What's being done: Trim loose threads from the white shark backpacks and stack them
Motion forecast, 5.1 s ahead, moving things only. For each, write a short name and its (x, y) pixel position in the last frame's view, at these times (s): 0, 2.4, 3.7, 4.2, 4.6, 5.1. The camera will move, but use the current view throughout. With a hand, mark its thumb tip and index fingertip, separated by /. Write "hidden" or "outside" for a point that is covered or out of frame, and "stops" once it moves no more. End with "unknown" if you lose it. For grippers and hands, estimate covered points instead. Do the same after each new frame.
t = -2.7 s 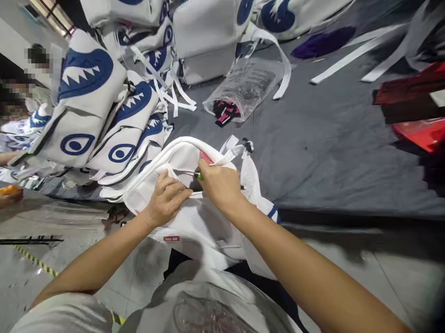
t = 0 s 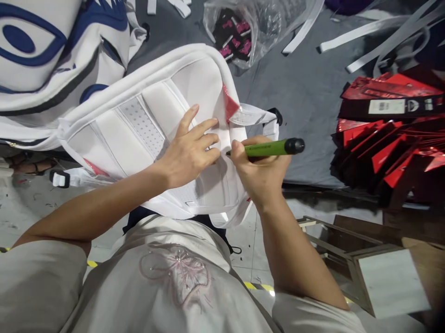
white shark backpack: (163, 139) (206, 250) (185, 191) (209, 198) (206, 185) (209, 188)
green thread trimmer pen: (268, 148) hidden (223, 173) (219, 193) (232, 144) (215, 138)
left hand: (214, 152)/(213, 161) (202, 215)/(179, 204) (184, 148)/(198, 105) (190, 156)/(219, 99) (190, 143)/(215, 99) (188, 142)/(209, 101)

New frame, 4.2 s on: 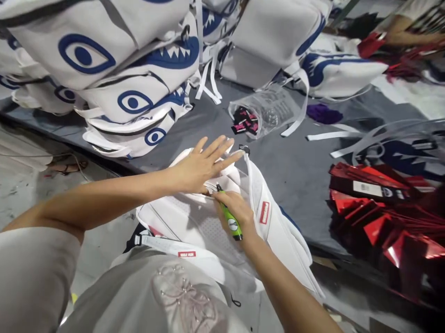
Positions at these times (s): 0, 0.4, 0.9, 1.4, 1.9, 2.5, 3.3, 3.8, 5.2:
white shark backpack: (219, 222) (218, 211) (219, 215) (224, 214) (216, 211) (214, 205) (216, 214) (212, 205) (225, 215)
green thread trimmer pen: (229, 216) (243, 183) (229, 178) (251, 205) (226, 191) (226, 192) (226, 193) (218, 191) (204, 188)
left hand: (209, 185)/(238, 153) (210, 176)/(235, 152) (209, 175)/(230, 152) (212, 175)/(227, 151) (210, 172)/(227, 152) (218, 187)/(232, 166) (208, 173)/(223, 148) (215, 174)/(223, 148) (184, 171)/(216, 146)
right hand: (219, 200)/(210, 193) (227, 185)/(235, 168) (219, 178)/(230, 156) (236, 196)/(238, 184) (221, 192)/(216, 188) unknown

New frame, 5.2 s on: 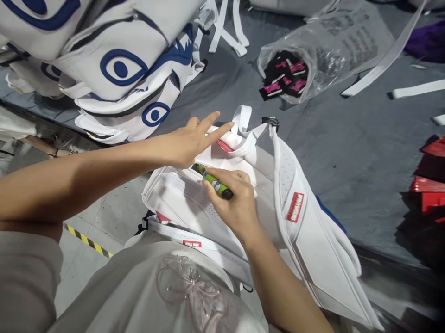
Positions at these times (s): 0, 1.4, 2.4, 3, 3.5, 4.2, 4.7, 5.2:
white shark backpack: (240, 213) (243, 210) (232, 211) (237, 169) (236, 151) (232, 173) (229, 218) (215, 249)
green thread trimmer pen: (213, 181) (208, 178) (218, 179) (305, 89) (304, 87) (320, 87) (375, 105) (272, 233)
small black and pink tag: hidden hidden hidden hidden hidden (280, 82) (286, 113) (217, 198)
left hand: (190, 158)/(233, 123) (191, 156)/(233, 123) (190, 153)/(228, 125) (184, 162)/(225, 133) (192, 157)/(224, 133) (185, 157)/(225, 129) (225, 144)/(231, 116) (197, 201)/(208, 206)
right hand: (207, 181)/(205, 171) (205, 177)/(202, 169) (214, 181)/(209, 176) (280, 93)/(272, 86) (280, 92)/(272, 90) (282, 83)/(285, 84) (298, 110)/(294, 114) (242, 206)/(231, 200)

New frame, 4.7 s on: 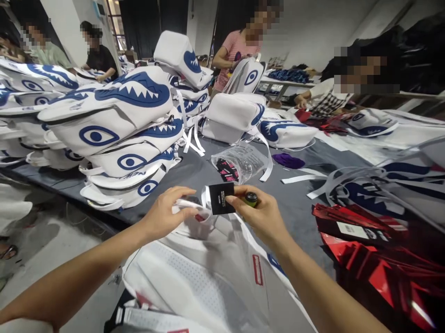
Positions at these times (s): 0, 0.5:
white shark backpack: (205, 273) (196, 298)
green thread trimmer pen: (249, 199) (227, 271)
small black and pink tag: (222, 198) (194, 249)
left hand: (197, 213)/(199, 196) (181, 254)/(189, 255)
right hand: (225, 198)/(226, 199) (207, 250)/(204, 252)

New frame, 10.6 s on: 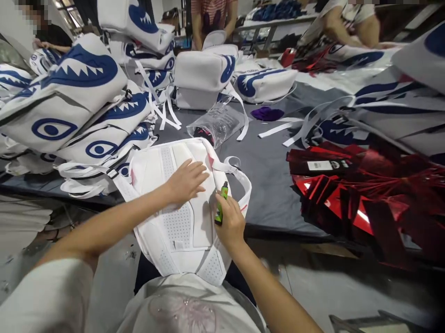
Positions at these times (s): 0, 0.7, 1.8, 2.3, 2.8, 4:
green thread trimmer pen: (221, 203) (225, 208) (229, 196) (231, 192) (233, 194) (233, 207)
white shark backpack: (179, 208) (188, 194) (175, 188) (176, 185) (177, 185) (203, 234)
left hand: (202, 189)/(202, 179) (197, 172)/(188, 160) (202, 193)/(200, 190) (201, 194)/(201, 191) (203, 194)/(201, 191) (208, 211)/(208, 204)
right hand: (217, 206)/(214, 191) (221, 210)/(220, 200) (213, 190)/(216, 192) (213, 187)/(216, 192) (214, 188)/(216, 192) (213, 205)/(211, 197)

